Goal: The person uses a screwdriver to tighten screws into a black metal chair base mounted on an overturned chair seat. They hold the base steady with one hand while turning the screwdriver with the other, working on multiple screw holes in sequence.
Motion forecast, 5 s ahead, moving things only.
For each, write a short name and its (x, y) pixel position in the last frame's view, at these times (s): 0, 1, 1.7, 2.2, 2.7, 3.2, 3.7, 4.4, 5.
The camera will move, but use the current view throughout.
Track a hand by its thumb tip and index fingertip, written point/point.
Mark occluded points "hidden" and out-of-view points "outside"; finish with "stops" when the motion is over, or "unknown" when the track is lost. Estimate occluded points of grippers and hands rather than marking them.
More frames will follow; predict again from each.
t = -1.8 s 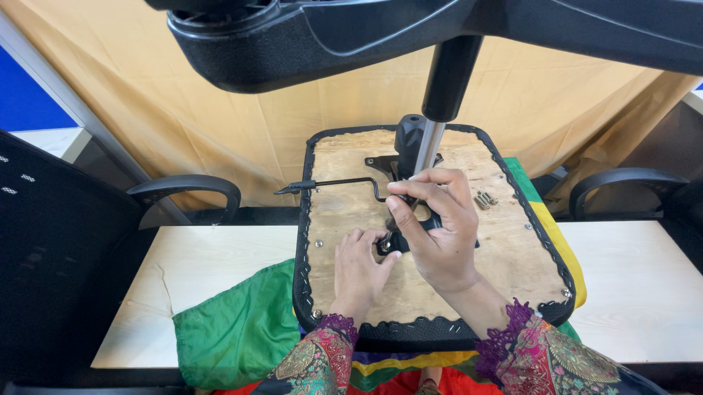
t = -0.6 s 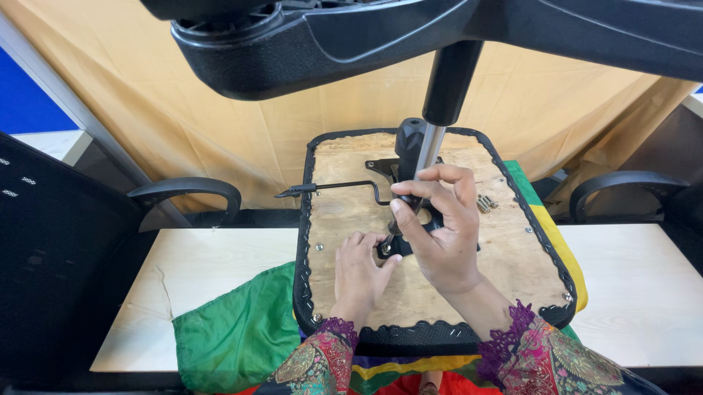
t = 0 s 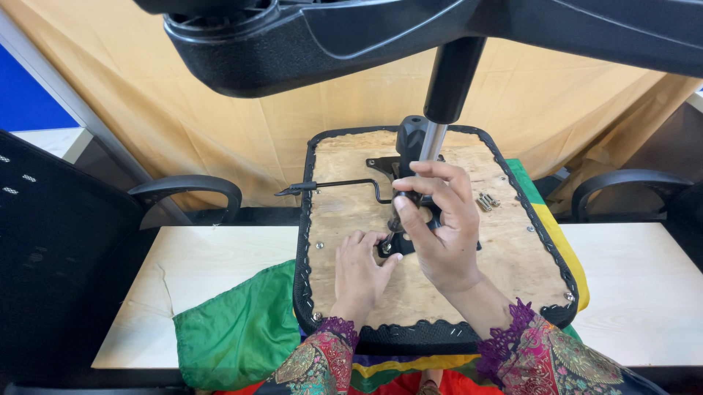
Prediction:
right hand: (401, 202)/(401, 186) (401, 198)/(398, 185) (403, 196)/(401, 183) (400, 197)/(403, 185) (417, 193)/(406, 183) (416, 194)/(408, 180) (394, 200)/(399, 187) stops

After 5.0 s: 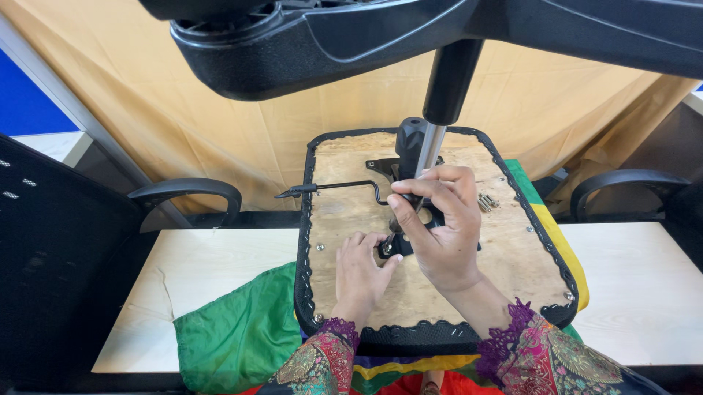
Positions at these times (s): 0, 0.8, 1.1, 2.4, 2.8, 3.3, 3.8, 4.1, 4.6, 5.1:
right hand: (393, 200)/(400, 187) (392, 203)/(397, 188) (411, 199)/(403, 183) (402, 198)/(399, 186) (402, 200)/(404, 186) (420, 198)/(409, 184) (415, 198)/(407, 182) (414, 201)/(406, 187) (419, 199)/(415, 180) (401, 199)/(409, 186)

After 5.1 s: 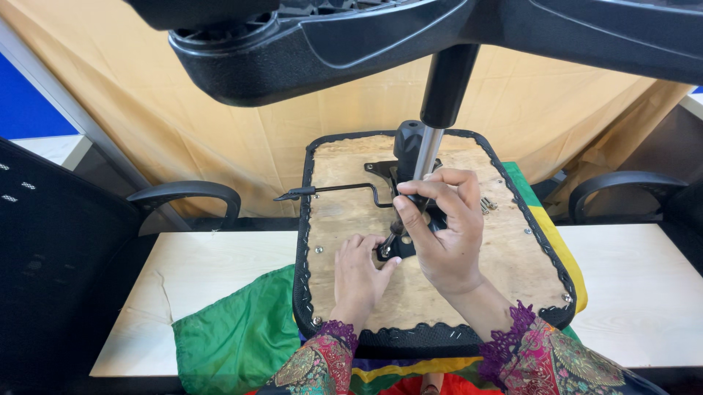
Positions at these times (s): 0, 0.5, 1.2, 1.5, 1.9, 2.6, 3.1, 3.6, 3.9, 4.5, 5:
right hand: (398, 201)/(405, 189) (414, 199)/(406, 185) (419, 199)/(407, 184) (400, 203)/(401, 190) (408, 200)/(402, 186) (412, 199)/(406, 181) (395, 201)/(397, 190) (409, 201)/(403, 185) (394, 204)/(397, 190) (395, 206)/(398, 192) (414, 203)/(403, 190)

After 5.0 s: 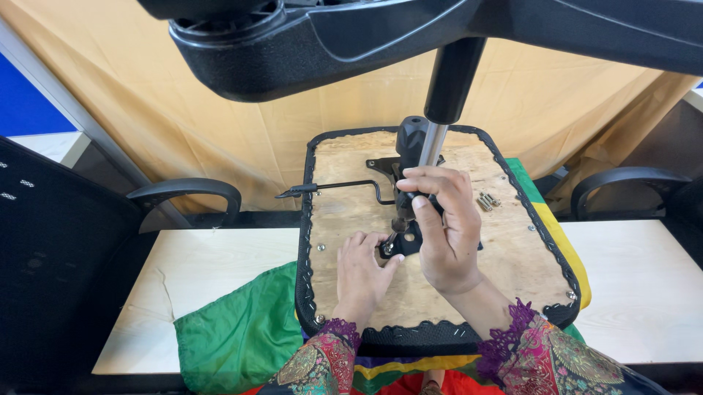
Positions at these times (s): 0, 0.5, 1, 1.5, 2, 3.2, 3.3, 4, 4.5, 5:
black-handled screwdriver: (405, 208) (404, 208) (402, 212) (405, 211) (440, 210) (515, 207) stops
right hand: (418, 200)/(407, 187) (413, 197)/(407, 180) (392, 204)/(395, 192) (400, 206)/(402, 186) (457, 198)/(474, 174) (523, 235)/(535, 220) (523, 235)/(534, 220) (385, 258)/(385, 240) (387, 253)/(390, 240) (390, 253)/(390, 243)

